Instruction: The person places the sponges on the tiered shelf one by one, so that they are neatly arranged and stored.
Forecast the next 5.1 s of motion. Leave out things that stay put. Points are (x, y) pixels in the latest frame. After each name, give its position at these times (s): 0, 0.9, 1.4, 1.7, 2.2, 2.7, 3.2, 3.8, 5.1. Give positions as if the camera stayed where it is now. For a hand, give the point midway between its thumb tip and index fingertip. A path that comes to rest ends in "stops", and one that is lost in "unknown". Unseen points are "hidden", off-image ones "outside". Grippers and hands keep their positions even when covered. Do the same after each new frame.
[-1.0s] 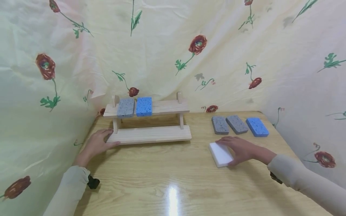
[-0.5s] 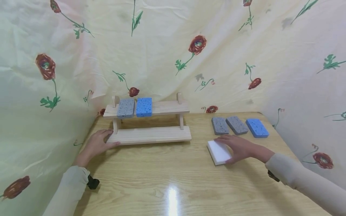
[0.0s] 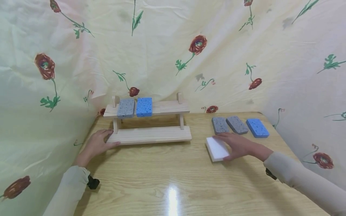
white sponge: (217, 148) (211, 136) (204, 130) (202, 127) (196, 121) (191, 117) (187, 115) (183, 110) (174, 107)
right hand: (224, 148) (217, 135) (211, 130) (207, 127) (203, 121) (198, 118) (194, 116) (190, 111) (181, 107)

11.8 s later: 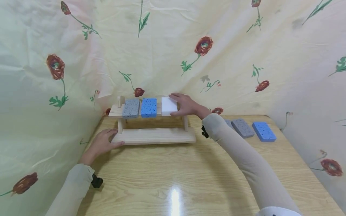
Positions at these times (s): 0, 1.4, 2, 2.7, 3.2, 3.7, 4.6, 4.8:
right hand: (176, 104) (193, 108) (209, 115) (224, 123) (229, 126) (231, 126) stops

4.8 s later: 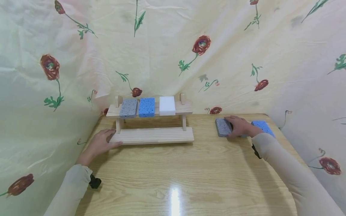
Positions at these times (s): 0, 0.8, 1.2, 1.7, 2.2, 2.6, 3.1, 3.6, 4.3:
gray speckled sponge: (224, 127) (223, 127) (223, 127) (223, 127) (224, 126) (223, 123) (219, 123) (210, 125) (197, 127)
right hand: (232, 127) (230, 128) (230, 128) (230, 128) (231, 125) (231, 124) (228, 124) (218, 125) (206, 128)

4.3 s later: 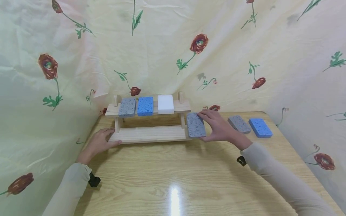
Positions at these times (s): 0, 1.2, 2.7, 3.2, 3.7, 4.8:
gray speckled sponge: (196, 125) (171, 132) (145, 138) (139, 137) (136, 137) (132, 137)
right hand: (205, 126) (179, 133) (154, 138) (148, 138) (144, 137) (140, 137)

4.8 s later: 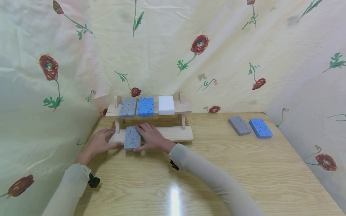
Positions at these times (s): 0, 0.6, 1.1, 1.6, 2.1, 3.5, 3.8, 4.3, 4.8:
right hand: (141, 138) (140, 138) (139, 137) (139, 137) (139, 138) (143, 139) (147, 141) (157, 142) (172, 141)

